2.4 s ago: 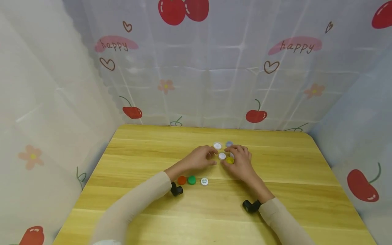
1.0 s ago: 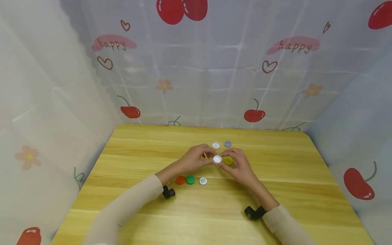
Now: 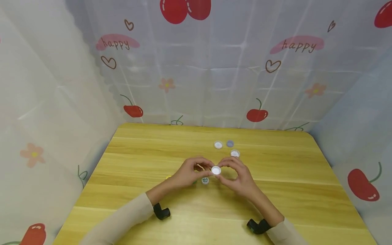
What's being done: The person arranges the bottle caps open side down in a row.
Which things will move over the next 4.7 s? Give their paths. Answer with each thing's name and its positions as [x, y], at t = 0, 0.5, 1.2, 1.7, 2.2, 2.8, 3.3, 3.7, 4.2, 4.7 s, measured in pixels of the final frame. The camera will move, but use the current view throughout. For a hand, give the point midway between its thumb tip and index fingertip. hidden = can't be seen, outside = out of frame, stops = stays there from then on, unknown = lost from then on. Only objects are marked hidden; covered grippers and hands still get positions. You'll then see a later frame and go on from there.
white bottle cap with red print: [216, 170] [217, 172] [214, 169] [214, 172] [216, 174] [216, 173] [218, 176] [218, 179] stops
left hand: [215, 171] [215, 174] [212, 170] [213, 173] [215, 175] [216, 174] [216, 178] [218, 181] stops
right hand: [219, 173] [220, 174] [220, 170] [218, 174] [219, 175] [220, 175] [220, 178] [220, 182] stops

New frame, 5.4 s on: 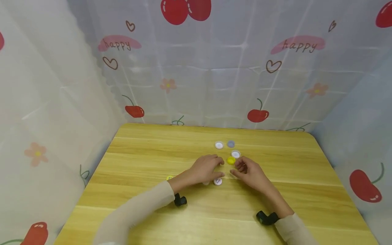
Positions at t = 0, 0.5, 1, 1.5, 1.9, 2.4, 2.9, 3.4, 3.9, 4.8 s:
plain yellow bottle cap: [231, 161] [232, 160] [233, 161] [230, 164] [226, 171] [224, 172] stops
left hand: [225, 169] [233, 160] [234, 162] [231, 164] [226, 172] [222, 171] [221, 174] [219, 171] [217, 171] [221, 173]
right hand: [234, 169] [236, 163] [236, 163] [233, 166] [230, 173] [227, 174] [226, 175] [226, 172] [224, 170] [225, 173]

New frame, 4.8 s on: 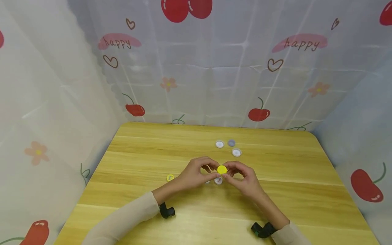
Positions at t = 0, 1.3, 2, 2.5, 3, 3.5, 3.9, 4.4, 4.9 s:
plain yellow bottle cap: [222, 169] [230, 180] stops
plain white bottle cap: [236, 152] [236, 152] [236, 152] [235, 154] [235, 155] [233, 158] [227, 166] [223, 167] [222, 171]
left hand: [222, 173] [230, 182] [234, 163] [234, 156] [235, 156] [234, 161] [227, 168] [220, 169] [219, 172]
right hand: [226, 172] [232, 182] [241, 158] [238, 155] [239, 155] [236, 160] [231, 168] [227, 170] [225, 173]

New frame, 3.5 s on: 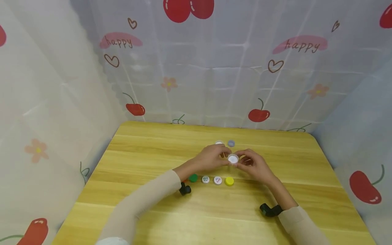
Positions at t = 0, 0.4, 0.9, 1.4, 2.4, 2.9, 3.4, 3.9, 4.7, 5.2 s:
plain white bottle cap: [233, 159] [227, 166] [223, 167] [222, 171] [219, 168] [220, 166] [221, 168] [231, 175] [243, 179] [242, 180]
left hand: [234, 161] [227, 168] [220, 169] [219, 172] [215, 169] [219, 169] [220, 171] [230, 177] [243, 180] [236, 167]
right hand: [236, 161] [231, 168] [227, 170] [225, 173] [222, 169] [223, 168] [224, 171] [233, 179] [244, 181] [242, 173]

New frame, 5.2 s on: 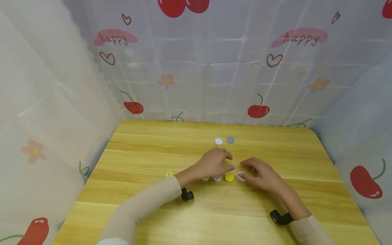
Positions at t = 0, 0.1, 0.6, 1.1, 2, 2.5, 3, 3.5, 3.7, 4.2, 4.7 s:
plain white bottle cap: [219, 141] [219, 141] [219, 141] [219, 142] [222, 146] [219, 153] [219, 155] [219, 157] [217, 155] [217, 159] [218, 159]
left hand: [235, 164] [229, 155] [218, 142] [220, 143] [222, 148] [219, 155] [215, 157] [216, 159] [214, 157] [213, 160] [216, 161]
right hand: [241, 170] [239, 164] [225, 143] [222, 142] [225, 148] [224, 156] [223, 157] [223, 158] [224, 155] [222, 159] [222, 160]

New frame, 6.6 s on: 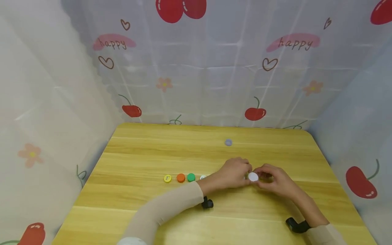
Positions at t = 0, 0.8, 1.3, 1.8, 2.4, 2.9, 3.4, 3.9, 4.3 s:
translucent pale blue bottle cap: [228, 142] [228, 142] [228, 142] [228, 143] [227, 145] [229, 151] [222, 164] [221, 166] [220, 167]
left hand: [252, 179] [253, 179] [228, 144] [229, 143] [229, 145] [230, 153] [222, 166] [218, 164] [218, 170]
right hand: [255, 179] [254, 177] [241, 153] [231, 144] [230, 145] [233, 153] [226, 167] [224, 168] [224, 169]

